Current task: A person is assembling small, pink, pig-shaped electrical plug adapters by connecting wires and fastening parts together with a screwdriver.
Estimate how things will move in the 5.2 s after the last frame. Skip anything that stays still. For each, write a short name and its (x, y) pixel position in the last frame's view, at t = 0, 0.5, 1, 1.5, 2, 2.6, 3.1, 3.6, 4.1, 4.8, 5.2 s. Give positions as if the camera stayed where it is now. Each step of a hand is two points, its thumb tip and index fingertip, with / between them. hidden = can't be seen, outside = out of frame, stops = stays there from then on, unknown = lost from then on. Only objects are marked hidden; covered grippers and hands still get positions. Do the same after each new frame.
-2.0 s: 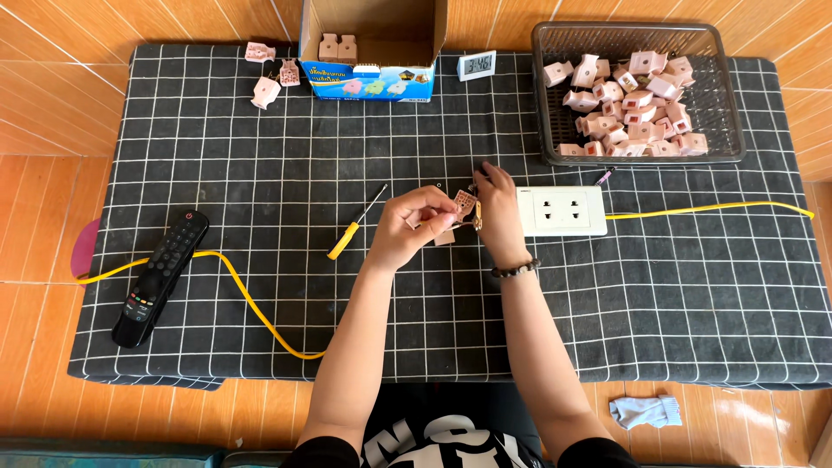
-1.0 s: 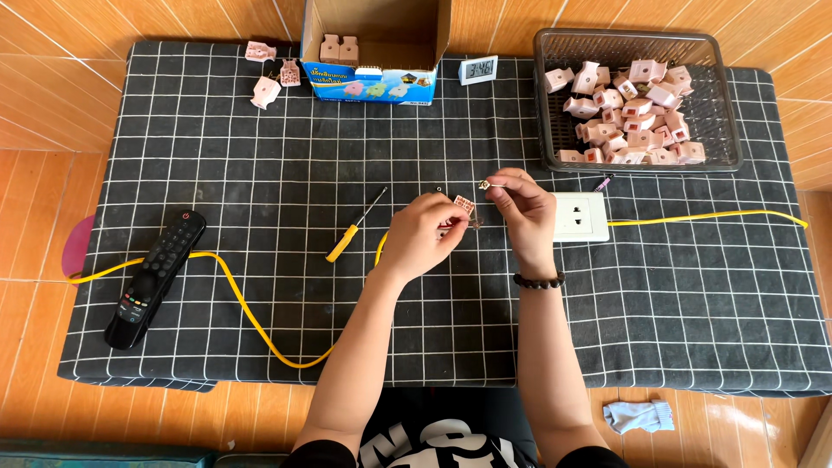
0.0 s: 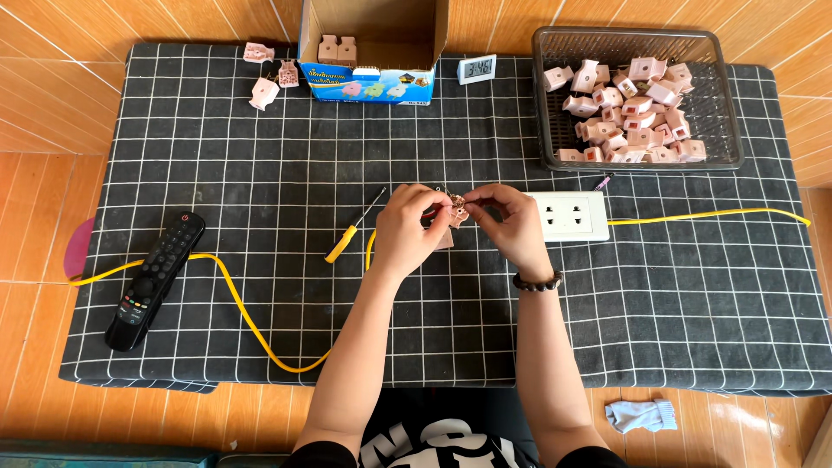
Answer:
right hand: (466, 207)/(464, 200) (464, 204)/(463, 197) (464, 204)/(462, 201) (462, 199)/(459, 197) (474, 194)/(469, 190) (475, 192)/(472, 189) (472, 193)/(471, 188) (469, 197)/(469, 192) (467, 199)/(466, 191) (477, 192)/(475, 186) (466, 201)/(472, 179)

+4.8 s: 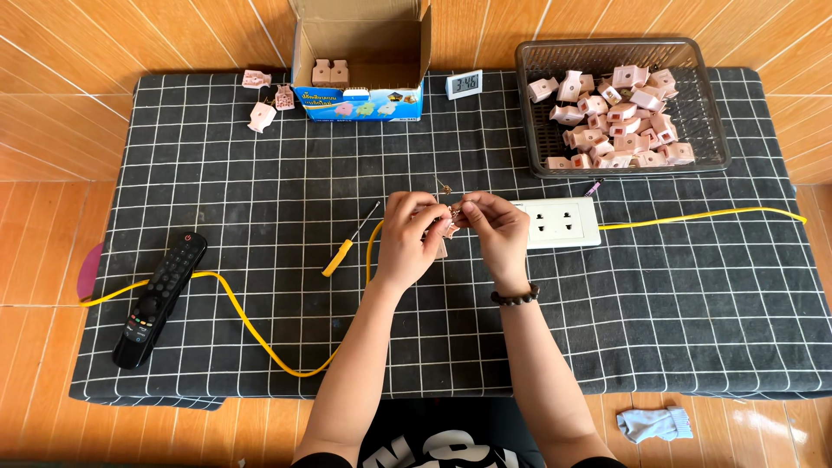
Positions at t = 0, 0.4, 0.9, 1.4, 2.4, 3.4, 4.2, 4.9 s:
pink plug housing half with inner slots: (450, 227) (450, 227) (450, 227) (450, 227) (450, 227) (450, 227) (450, 227) (460, 211)
small metal plug prong: (456, 207) (460, 204) (452, 207) (447, 207) (443, 195) (460, 198) hidden hidden
left hand: (446, 217)/(446, 218) (441, 214)/(442, 217) (444, 214)/(441, 215) (445, 215)/(443, 213) (432, 206)/(432, 204) (428, 201)/(427, 199) (436, 210)/(434, 205) (431, 208)/(426, 204)
right hand: (464, 202)/(462, 196) (455, 211)/(460, 189) (450, 211)/(454, 204) (449, 212)/(452, 209) (456, 202)/(455, 191) (457, 203)/(455, 194) (457, 210)/(462, 199) (445, 217)/(458, 204)

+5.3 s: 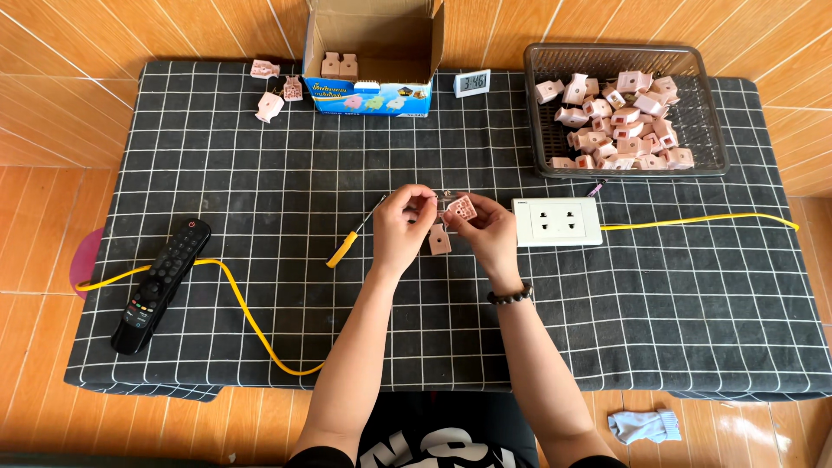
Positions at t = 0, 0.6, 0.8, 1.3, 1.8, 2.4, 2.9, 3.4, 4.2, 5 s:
pink plug housing half with inner slots: (462, 209) (462, 211) (459, 214) (460, 207) (446, 211) (442, 213) (442, 215) (441, 215) (445, 216) (442, 223)
left hand: (434, 201)/(433, 198) (449, 209)/(449, 199) (448, 207)/(448, 201) (435, 198)/(432, 195) (445, 203)/(441, 200) (438, 200)/(438, 201) (440, 201)/(439, 202) (437, 202)/(437, 203) (446, 206)/(442, 204) (449, 220)/(451, 209)
right hand: (442, 214)/(453, 195) (443, 212)/(446, 210) (437, 219)/(440, 215) (444, 213)/(461, 199) (436, 224)/(441, 200) (438, 226)/(441, 203) (438, 227)/(437, 208) (439, 227)/(437, 208) (441, 225)/(440, 213) (435, 231)/(436, 216)

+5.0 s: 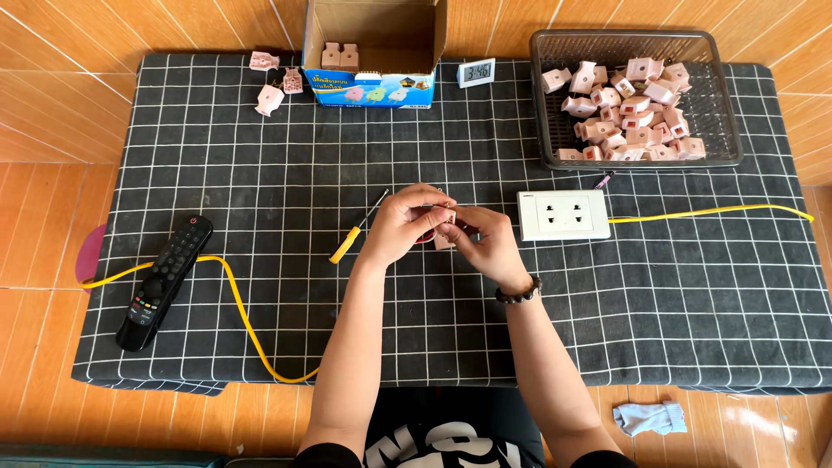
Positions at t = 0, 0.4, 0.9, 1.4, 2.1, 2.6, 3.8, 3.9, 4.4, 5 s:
pink plug housing half with inner slots: (447, 217) (447, 221) (463, 204) (476, 193) (468, 206) (463, 215) (452, 217) (453, 217) (450, 222) (452, 225)
small metal plug prong: hidden hidden (478, 190) (494, 181) (481, 185) (475, 192) hidden hidden hidden hidden
left hand: (454, 213)/(456, 202) (455, 219)/(459, 206) (438, 197)/(440, 208) (443, 202)/(448, 210) (450, 204)/(452, 189) (443, 195)/(443, 182) (446, 198)/(447, 186) (447, 199)/(448, 190) (452, 204)/(449, 189) (450, 201)/(446, 197)
right hand: (440, 225)/(441, 209) (440, 229)/(438, 220) (472, 195)/(461, 196) (489, 186)/(474, 185) (481, 194)/(463, 203) (469, 197)/(455, 210) (445, 210)/(444, 204) (442, 213)/(443, 206) (444, 215)/(440, 214) (450, 209)/(442, 219)

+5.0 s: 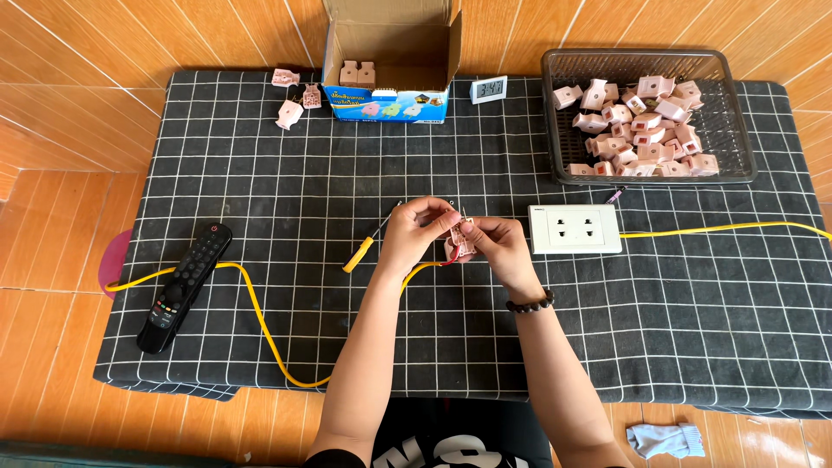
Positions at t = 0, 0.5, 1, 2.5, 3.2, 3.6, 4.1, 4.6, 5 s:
pink plug housing half with inner slots: (462, 238) (463, 238) (461, 237) (460, 241) (495, 209) (496, 211) (497, 209) (475, 223) (467, 229)
yellow electrical cable: (265, 329) (266, 328) (268, 327) (266, 333) (277, 317) (276, 319) (284, 316) (284, 321) (280, 326)
small metal plug prong: hidden hidden hidden hidden (506, 192) (505, 194) (511, 191) (483, 204) (471, 207)
left hand: (460, 214)/(456, 210) (462, 211)/(458, 209) (459, 207)/(458, 209) (470, 222)/(472, 219) (492, 240)/(484, 227) (486, 245)/(484, 235) (474, 233)/(477, 222) (459, 214)/(466, 205) (452, 203)/(456, 198)
right hand: (459, 222)/(451, 231) (459, 223)/(451, 232) (457, 222)/(449, 231) (451, 234)/(449, 231) (493, 197)/(489, 195) (493, 199)/(488, 200) (502, 199)/(488, 203) (475, 213)/(466, 216) (463, 222)/(456, 220)

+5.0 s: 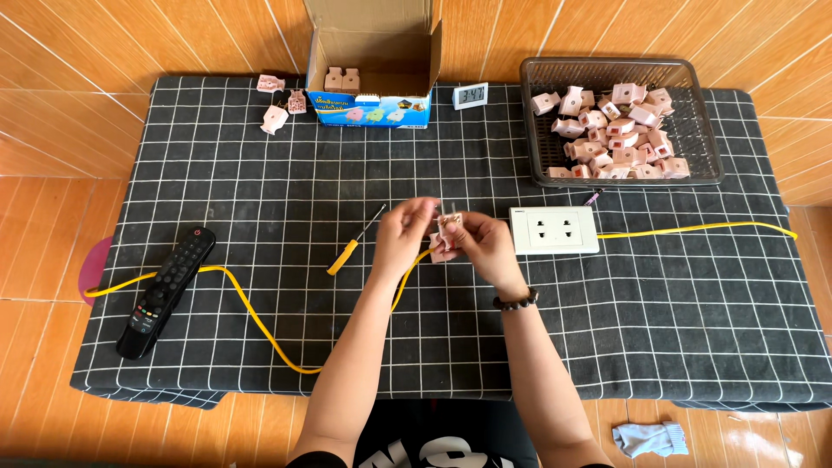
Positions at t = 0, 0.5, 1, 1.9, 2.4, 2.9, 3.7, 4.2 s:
pink plug housing half with inner slots: (450, 230) (474, 219) (473, 217) (467, 213) (472, 211) (473, 204) (471, 207) (449, 217)
pink plug cover half with screw hole: (442, 252) (441, 250) (429, 209) (459, 209) (465, 207) (466, 201) (467, 204) (448, 213)
small metal plug prong: (454, 208) (480, 198) (478, 197) (470, 195) (475, 190) (478, 184) (476, 189) hidden
left hand: (435, 205)/(439, 199) (427, 264)/(449, 252) (418, 212)/(425, 201) (457, 222)/(470, 216) (460, 225)/(469, 221) (460, 225)/(471, 217) (454, 220)/(461, 199) (451, 215)/(460, 197)
right hand: (446, 223)/(439, 221) (473, 208)/(464, 209) (470, 207)/(462, 209) (463, 212)/(462, 204) (461, 216)/(463, 196) (465, 219)/(464, 190) (460, 217)/(459, 193) (446, 229)/(440, 204)

